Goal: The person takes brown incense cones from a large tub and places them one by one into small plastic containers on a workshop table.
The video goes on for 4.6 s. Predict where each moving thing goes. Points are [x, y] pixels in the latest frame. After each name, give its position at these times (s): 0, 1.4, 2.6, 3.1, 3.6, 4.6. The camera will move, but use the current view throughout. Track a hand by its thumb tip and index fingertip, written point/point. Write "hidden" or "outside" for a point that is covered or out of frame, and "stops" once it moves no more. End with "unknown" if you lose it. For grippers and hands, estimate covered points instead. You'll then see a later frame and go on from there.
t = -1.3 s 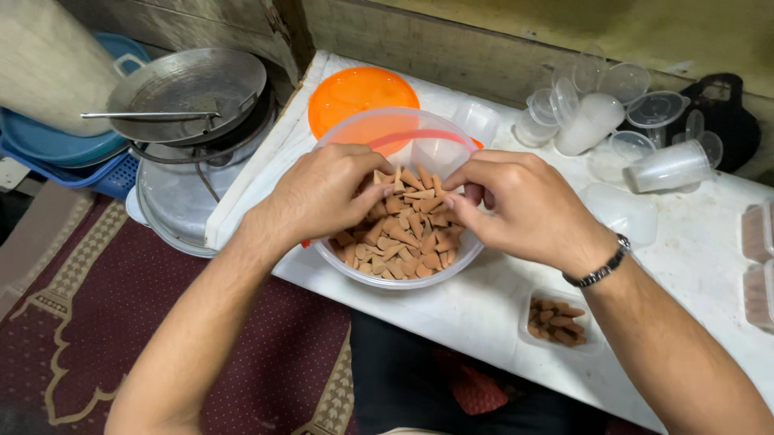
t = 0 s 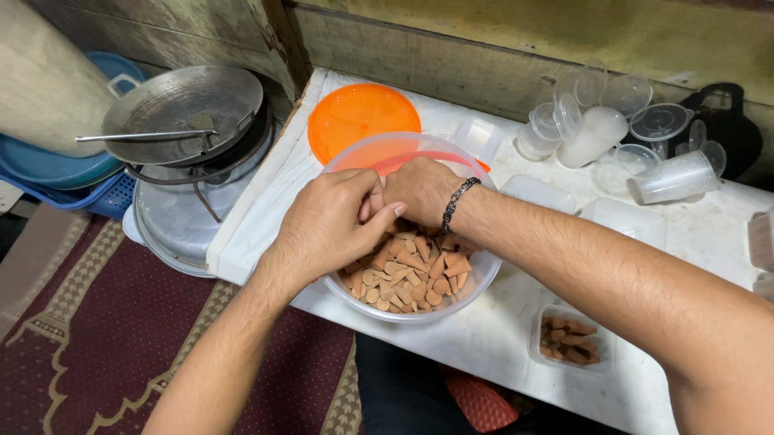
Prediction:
brown incense cone: hidden [455, 191] [458, 188] [668, 279] [645, 337] [618, 337]
brown incense cone: hidden hidden hidden [606, 294] [575, 315] [565, 325]
left hand: [392, 208]/[370, 211] [419, 211]/[413, 202] [404, 212]/[390, 205] [608, 316]/[600, 294] [571, 327]/[584, 308] [562, 334]/[568, 320]
right hand: [406, 199]/[411, 209] [456, 206]/[459, 189] [460, 197]/[461, 181] [684, 288]/[679, 265] [659, 348]/[662, 331] [627, 347]/[627, 332]

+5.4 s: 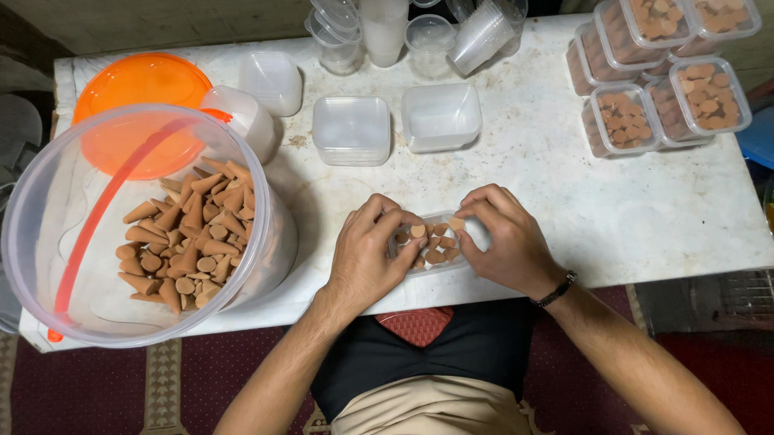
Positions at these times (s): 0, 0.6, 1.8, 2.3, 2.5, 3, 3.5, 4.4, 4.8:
brown incense cone: [416, 231] [407, 232] [406, 245] [404, 241] hidden hidden hidden hidden hidden
left hand: [420, 239]/[417, 224] [408, 243]/[407, 228] [399, 239]/[402, 231] [397, 240]/[399, 231] [399, 247]/[401, 237] [188, 279]/[182, 265] [185, 222]/[182, 214] [175, 205]/[180, 207] [133, 194]/[151, 189]
right hand: [463, 229]/[459, 217] [452, 241]/[450, 226] [418, 257]/[414, 247] [420, 256]/[416, 244] [425, 250]/[419, 237] [261, 241]/[255, 229] [127, 163]/[86, 157] [158, 164]/[128, 146] [153, 205]/[134, 184]

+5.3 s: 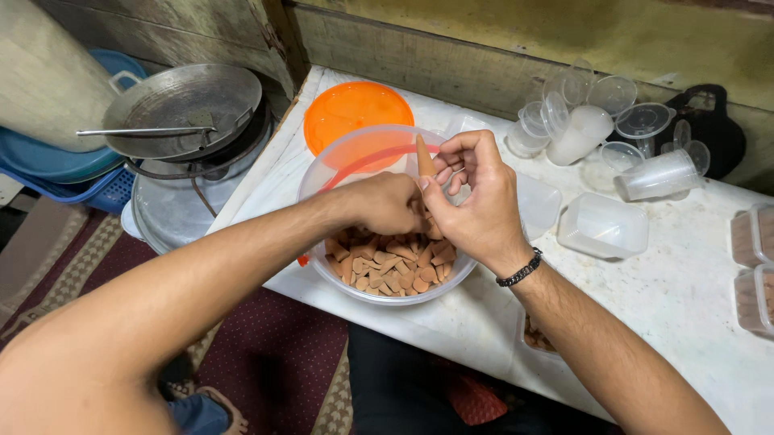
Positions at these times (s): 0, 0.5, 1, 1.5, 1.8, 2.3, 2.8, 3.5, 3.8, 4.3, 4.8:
brown incense cone: [424, 160] [422, 162] [452, 154] [612, 288] [581, 335] hidden hidden hidden hidden hidden hidden
brown incense cone: hidden hidden hidden [582, 331] [541, 296] [534, 308] [540, 312] [586, 317] [578, 317] hidden hidden
left hand: [425, 227]/[420, 224] [446, 228]/[440, 216] [414, 219]/[408, 203] [583, 347]/[573, 321] [551, 308]/[538, 289] [541, 317]/[532, 302] [542, 320]/[535, 306] [568, 333]/[564, 316] [553, 342]/[545, 333] [557, 342]/[552, 326] [556, 343]/[552, 326]
right hand: [428, 179]/[448, 150] [426, 180]/[445, 150] [451, 174]/[460, 147] [623, 294]/[619, 277] [593, 350]/[589, 331] [556, 353]/[556, 350] [559, 348]/[552, 351] [600, 334]/[599, 318] [589, 327]/[585, 317] [564, 329]/[563, 331] [570, 324]/[571, 326]

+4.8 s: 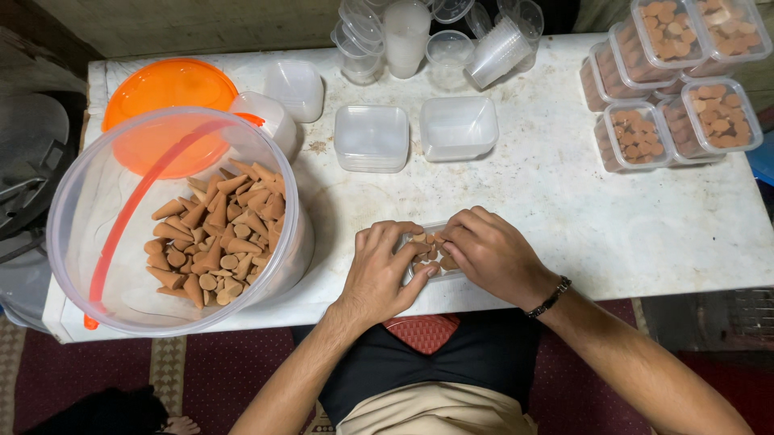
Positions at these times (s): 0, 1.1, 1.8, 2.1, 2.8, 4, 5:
left hand: [433, 269]/[426, 254] [131, 212]/[140, 202] [238, 218]/[222, 207] [235, 214]/[224, 204] [288, 232]/[288, 233] [415, 232]/[411, 206] [417, 237]/[413, 215]
right hand: [445, 243]/[449, 243] [160, 213]/[149, 211] [187, 191]/[168, 189] [184, 194]/[165, 187] [346, 199]/[336, 183] [447, 262]/[448, 261] [454, 252]/[454, 242]

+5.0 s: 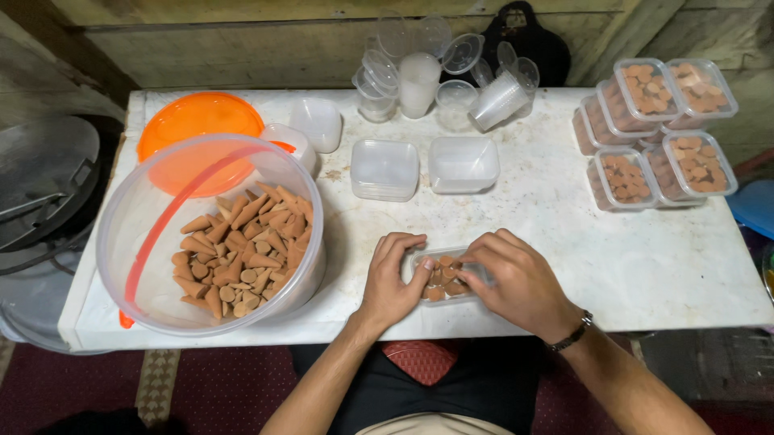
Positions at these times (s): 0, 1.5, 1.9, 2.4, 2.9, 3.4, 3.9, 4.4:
brown incense cone: hidden hidden [247, 246] [349, 247] [474, 263] [460, 279] hidden hidden
left hand: [429, 259]/[426, 238] [262, 271]/[265, 258] [241, 259]/[234, 243] [351, 263]/[351, 243] [478, 276]/[478, 250] [430, 271]/[424, 228] [432, 273]/[428, 234] [432, 277]/[431, 237]
right hand: [463, 274]/[463, 265] [248, 183]/[218, 157] [253, 178]/[221, 156] [392, 212]/[388, 189] [483, 273]/[471, 254] [475, 288]/[469, 280] [462, 299]/[460, 299] [469, 298]/[465, 299]

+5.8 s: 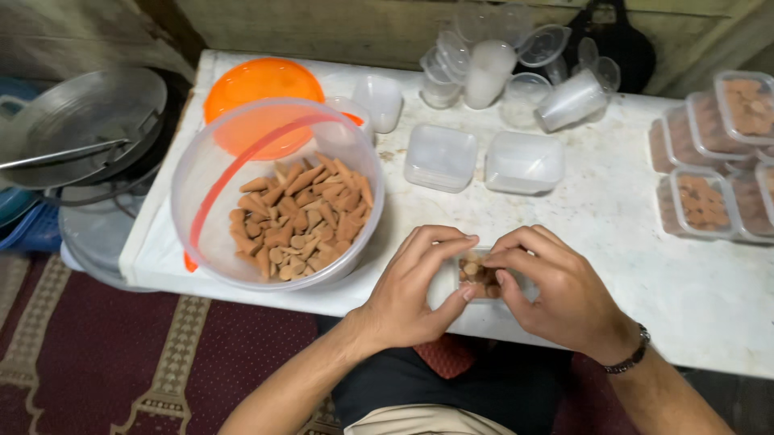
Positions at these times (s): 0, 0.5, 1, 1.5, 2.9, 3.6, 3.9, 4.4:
left hand: [471, 285]/[477, 240] [227, 184]/[240, 158] [244, 207]/[251, 204] [243, 233]/[250, 223] [265, 207]/[256, 188] [278, 243]/[275, 228] [266, 235]/[263, 226] [354, 238]/[341, 229]
right hand: [500, 269]/[487, 271] [322, 194]/[303, 196] [299, 199]/[295, 203] [303, 198]/[294, 204] [300, 198]/[300, 179] [305, 193]/[305, 172] [305, 188]/[303, 167] [436, 181]/[455, 162]

